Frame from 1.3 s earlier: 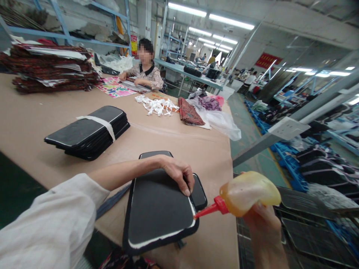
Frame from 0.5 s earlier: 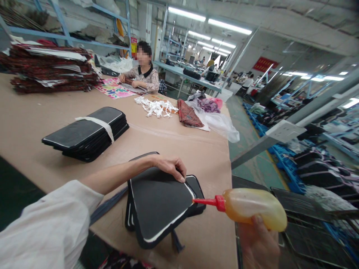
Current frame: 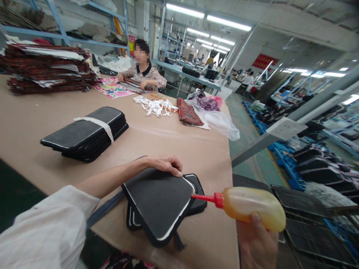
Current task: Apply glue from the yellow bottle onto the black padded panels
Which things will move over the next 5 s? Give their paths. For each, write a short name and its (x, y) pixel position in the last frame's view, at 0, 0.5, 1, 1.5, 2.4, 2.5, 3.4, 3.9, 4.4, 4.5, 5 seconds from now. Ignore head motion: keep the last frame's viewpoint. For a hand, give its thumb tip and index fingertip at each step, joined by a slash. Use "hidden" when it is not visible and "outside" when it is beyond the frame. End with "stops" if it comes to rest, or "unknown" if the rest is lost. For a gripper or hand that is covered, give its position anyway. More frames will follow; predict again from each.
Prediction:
yellow glue bottle with red nozzle: (250, 207) (244, 206) (241, 207) (238, 206) (238, 205) (239, 205) (240, 197) (235, 189) (231, 189) (230, 189) (227, 191)
black padded panel: (159, 198) (157, 197) (157, 196) (155, 191) (153, 181) (153, 181) (155, 190) (151, 197) (145, 200) (144, 201) (146, 203)
left hand: (183, 178)/(178, 180) (182, 176)/(176, 178) (180, 174)/(175, 176) (179, 171)/(173, 173) (174, 161)/(168, 164) (174, 159)/(168, 163) (172, 157)/(165, 160) (170, 158)/(163, 161) (169, 160)/(164, 164) stops
right hand: (252, 212)/(262, 200) (247, 210)/(257, 199) (244, 211)/(255, 199) (239, 212)/(248, 197) (239, 210)/(245, 201) (241, 208)/(247, 202) (242, 197)/(253, 194) (237, 189)/(246, 186) (233, 189)/(240, 185) (232, 189)/(239, 185) (229, 190)/(234, 186)

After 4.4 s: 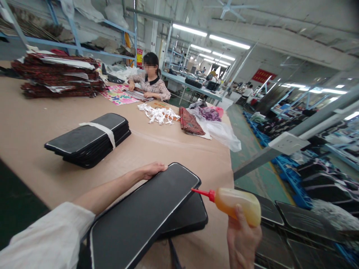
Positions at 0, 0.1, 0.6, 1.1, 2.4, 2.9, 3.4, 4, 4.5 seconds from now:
yellow glue bottle with red nozzle: (235, 205) (234, 205) (231, 207) (226, 209) (214, 215) (211, 218) (207, 220) (230, 213) (209, 217)
black padded panel: (145, 212) (144, 213) (146, 216) (150, 214) (158, 203) (159, 200) (159, 197) (163, 175) (177, 176)
left hand: (171, 170)/(166, 173) (171, 170)/(166, 174) (172, 172)/(167, 175) (172, 171)/(168, 174) (169, 167)/(169, 170) (168, 167)/(168, 169) (166, 165)/(166, 167) (157, 151)/(159, 151) (149, 167)/(153, 164)
right hand: (238, 206)/(245, 202) (237, 206)/(244, 201) (234, 207)/(239, 202) (229, 210)/(235, 203) (216, 216)/(221, 207) (213, 221)/(220, 210) (209, 223)/(215, 211) (235, 218)/(228, 207) (224, 222)/(212, 214)

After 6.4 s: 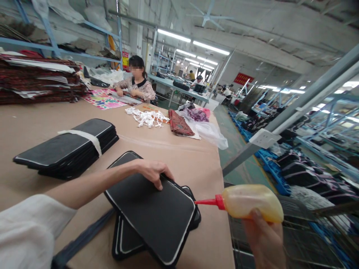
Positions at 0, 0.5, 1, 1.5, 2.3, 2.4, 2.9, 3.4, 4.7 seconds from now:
yellow glue bottle with red nozzle: (249, 203) (249, 200) (250, 200) (247, 205) (243, 208) (243, 208) (244, 211) (246, 215) (233, 208)
black padded panel: (151, 207) (151, 213) (153, 210) (152, 207) (151, 198) (151, 197) (149, 191) (152, 193) (154, 201)
left hand: (160, 191)/(175, 185) (159, 193)/(175, 188) (161, 191)/(174, 186) (162, 187)/(174, 183) (162, 180)/(172, 178) (161, 180)/(171, 178) (159, 176)/(169, 173) (161, 175)/(169, 172) (166, 175)/(170, 175)
right hand: (249, 208)/(257, 195) (252, 207)/(255, 188) (251, 205)/(253, 194) (249, 209)/(254, 196) (246, 213)/(251, 200) (245, 213)/(249, 200) (244, 217)/(248, 209) (245, 217)/(260, 213) (233, 208)/(246, 208)

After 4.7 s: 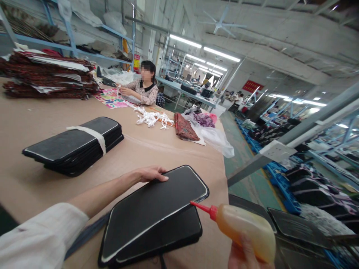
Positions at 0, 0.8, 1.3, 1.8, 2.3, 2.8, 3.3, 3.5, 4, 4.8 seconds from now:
yellow glue bottle with red nozzle: (242, 229) (231, 227) (227, 227) (224, 229) (220, 232) (215, 234) (198, 240) (218, 238) (216, 225) (248, 237)
black padded panel: (155, 208) (158, 205) (160, 204) (163, 203) (164, 203) (165, 201) (165, 196) (166, 195) (165, 196) (164, 198)
left hand: (169, 182)/(173, 182) (172, 180)/(173, 182) (173, 179)/(173, 181) (174, 179)/(172, 180) (174, 178)/(170, 179) (172, 176)/(170, 178) (171, 173)/(170, 175) (171, 172)/(170, 174) (172, 173)/(171, 175) (172, 180)/(178, 174)
right hand: (243, 229)/(258, 230) (231, 227)/(245, 224) (227, 230)/(242, 223) (223, 231)/(237, 226) (219, 232)/(232, 228) (214, 239)/(225, 229) (201, 245)/(211, 231) (220, 242)/(230, 230) (216, 228)/(228, 219) (253, 238)/(249, 225)

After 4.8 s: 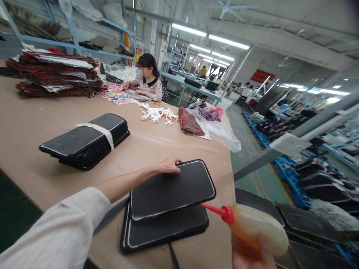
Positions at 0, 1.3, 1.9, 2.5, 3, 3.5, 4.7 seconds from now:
yellow glue bottle with red nozzle: (256, 228) (227, 196) (227, 201) (228, 207) (238, 198) (240, 199) (231, 210)
black padded panel: (171, 191) (175, 201) (173, 200) (174, 199) (179, 204) stops
left hand: (178, 173)/(184, 168) (180, 185)/(191, 181) (178, 183)/(189, 178) (179, 176)/(190, 174) (181, 177)/(192, 174) (179, 175)/(188, 170) (182, 176)/(190, 171)
right hand: (262, 229)/(257, 217) (225, 195)/(243, 199) (227, 201)/(238, 201) (226, 210)/(239, 210) (236, 200)/(251, 202) (239, 202)/(254, 202) (232, 215)/(244, 212)

